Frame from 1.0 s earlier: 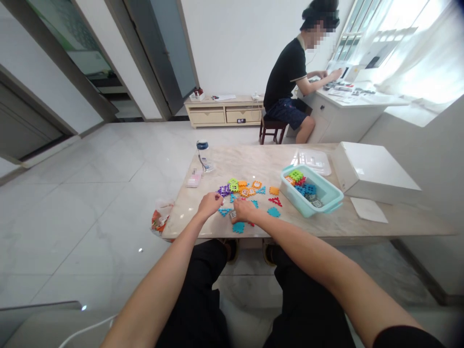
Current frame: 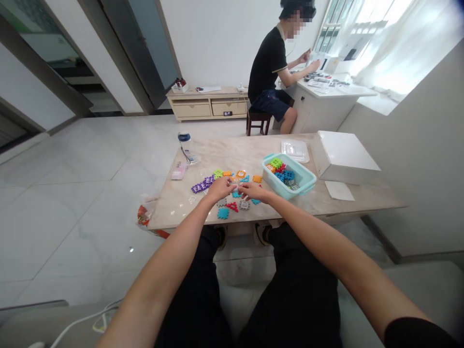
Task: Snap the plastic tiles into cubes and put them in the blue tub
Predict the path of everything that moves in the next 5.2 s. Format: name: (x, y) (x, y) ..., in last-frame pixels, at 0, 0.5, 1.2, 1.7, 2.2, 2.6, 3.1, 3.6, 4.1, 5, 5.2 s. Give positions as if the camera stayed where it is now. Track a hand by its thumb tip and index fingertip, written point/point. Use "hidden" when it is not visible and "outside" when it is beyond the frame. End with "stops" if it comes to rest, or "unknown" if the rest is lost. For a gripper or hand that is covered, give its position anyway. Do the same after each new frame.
gray tile cube assembly: (234, 186) (228, 189) (219, 189) (222, 189) (230, 186) (215, 189) (210, 194) (205, 191) (218, 184) stops
gray square tile: (222, 203) (222, 203) (222, 203) (222, 203) (222, 203) (222, 203) (222, 203) (219, 198) (227, 182) (229, 180) (224, 182)
left hand: (235, 186)/(233, 187) (227, 188)/(226, 194) (219, 189)/(218, 196) (221, 192)/(218, 193) (233, 192)/(229, 184) (217, 194)/(214, 184) (207, 199)/(209, 193) (205, 190)/(203, 188) (220, 184)/(214, 182) stops
right hand: (236, 189)/(236, 195) (228, 199)/(224, 186) (220, 195)/(226, 190) (224, 194)/(225, 195) (232, 189)/(231, 193) (233, 198)/(229, 197) (223, 206)/(221, 199) (223, 202)/(223, 196) (231, 180)/(230, 181) (230, 182)/(229, 183) (226, 183)/(225, 184)

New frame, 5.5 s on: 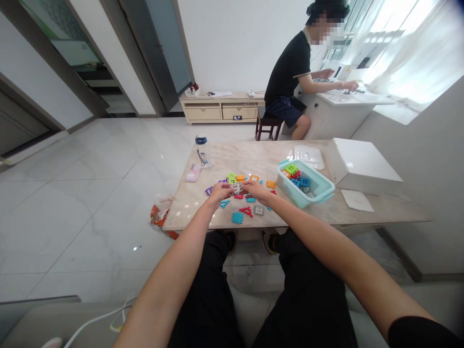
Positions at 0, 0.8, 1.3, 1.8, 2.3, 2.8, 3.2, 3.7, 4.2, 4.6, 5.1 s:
gray tile cube assembly: (236, 189) (240, 191) (243, 192) (248, 188) (256, 188) (303, 178) (318, 187) (316, 190) (314, 191) hidden hidden
left hand: (239, 190)/(232, 187) (244, 191)/(237, 194) (248, 191)/(240, 195) (249, 184)/(248, 187) (256, 186)/(255, 189) (258, 174)/(258, 188) (245, 195)/(240, 197) (244, 199)/(240, 200) (246, 200)/(241, 203) (246, 205)/(243, 207) (230, 193)/(230, 191)
right hand: (239, 188)/(240, 189) (239, 200)/(237, 187) (240, 201)/(238, 193) (246, 196)/(243, 183) (251, 197)/(249, 184) (296, 183)/(300, 175) (317, 192)/(319, 183) (317, 198)/(319, 188) (317, 199)/(316, 189) (314, 193)/(313, 189) (274, 180)/(271, 178)

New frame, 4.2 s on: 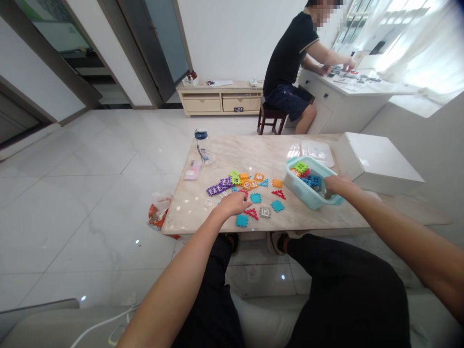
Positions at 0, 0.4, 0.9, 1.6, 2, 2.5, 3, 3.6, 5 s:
teal square tile: (242, 220) (242, 220) (242, 220) (245, 217) (239, 211) (240, 211) (250, 193) (251, 187) (239, 193)
teal square tile: (277, 206) (277, 206) (277, 206) (277, 206) (277, 204) (276, 204) (271, 195) (259, 189) hidden
left hand: (251, 203)/(246, 205) (252, 207)/(247, 209) (233, 194)/(233, 191) (247, 226)/(247, 211) (237, 220)/(239, 207) (236, 218)/(239, 206) (250, 199)/(249, 193) (258, 189)/(249, 188) (245, 200)/(237, 195)
right hand: (327, 199)/(326, 189) (325, 193)/(323, 188) (283, 180)/(278, 178) (270, 199)/(267, 194) (281, 210)/(275, 198) (278, 212)/(275, 200) (268, 199)/(269, 196) (258, 188)/(256, 190) (258, 204)/(255, 196)

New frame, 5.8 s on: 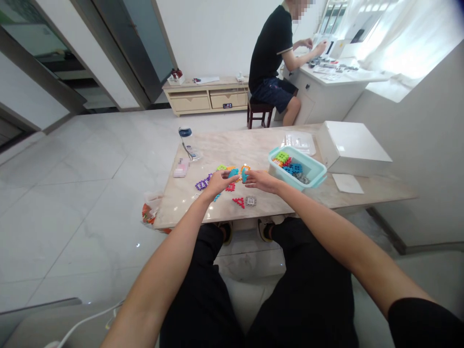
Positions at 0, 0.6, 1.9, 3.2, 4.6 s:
teal square tile: (233, 174) (239, 172) (240, 179) (247, 175) (238, 177)
left hand: (242, 177)/(236, 174) (248, 176)/(244, 175) (241, 188)/(238, 183) (249, 183)/(246, 169) (244, 184)/(241, 170)
right hand: (244, 173)/(242, 176) (246, 171)/(244, 175) (239, 185)/(240, 185) (238, 177)/(233, 177) (239, 175)/(236, 178)

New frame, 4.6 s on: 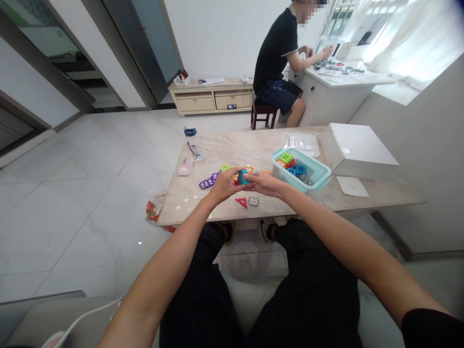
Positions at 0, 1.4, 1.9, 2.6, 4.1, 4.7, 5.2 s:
teal square tile: (242, 177) (220, 171) (246, 175) (245, 176) (246, 174) (245, 175) (241, 172)
left hand: (247, 184)/(245, 170) (229, 177)/(223, 167) (250, 183)/(249, 170) (242, 190)/(240, 175) (245, 172)/(250, 173) (246, 171)/(246, 175) (243, 169)/(242, 175)
right hand: (243, 174)/(240, 178) (224, 172)/(224, 178) (248, 175)/(244, 175) (245, 176)/(245, 177) (247, 184)/(244, 171) (243, 184)/(243, 171) (240, 184)/(241, 168)

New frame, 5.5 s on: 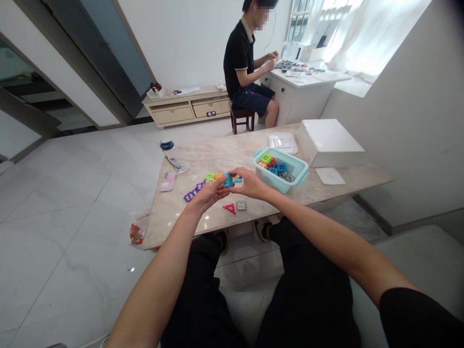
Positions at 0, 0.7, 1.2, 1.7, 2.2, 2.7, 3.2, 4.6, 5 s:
teal square tile: (228, 181) (252, 166) (294, 168) (290, 173) (291, 175) stops
orange square tile with white center: hidden hidden hidden hidden (223, 187) (223, 187) (223, 187) (204, 195) (205, 196)
left hand: (229, 177)/(229, 182) (233, 170)/(238, 178) (234, 181)/(233, 182) (234, 185)/(233, 184) (201, 185)/(202, 185) (202, 195)/(203, 195) (201, 198)/(202, 198) (203, 197)/(202, 193) (204, 197)/(204, 194)
right hand: (227, 190)/(228, 177) (251, 175)/(252, 162) (295, 175)/(297, 167) (292, 181)/(291, 174) (252, 169)/(253, 169) (226, 185)/(225, 178) (227, 186)/(227, 182) (223, 187)/(219, 174) (223, 188)/(221, 184)

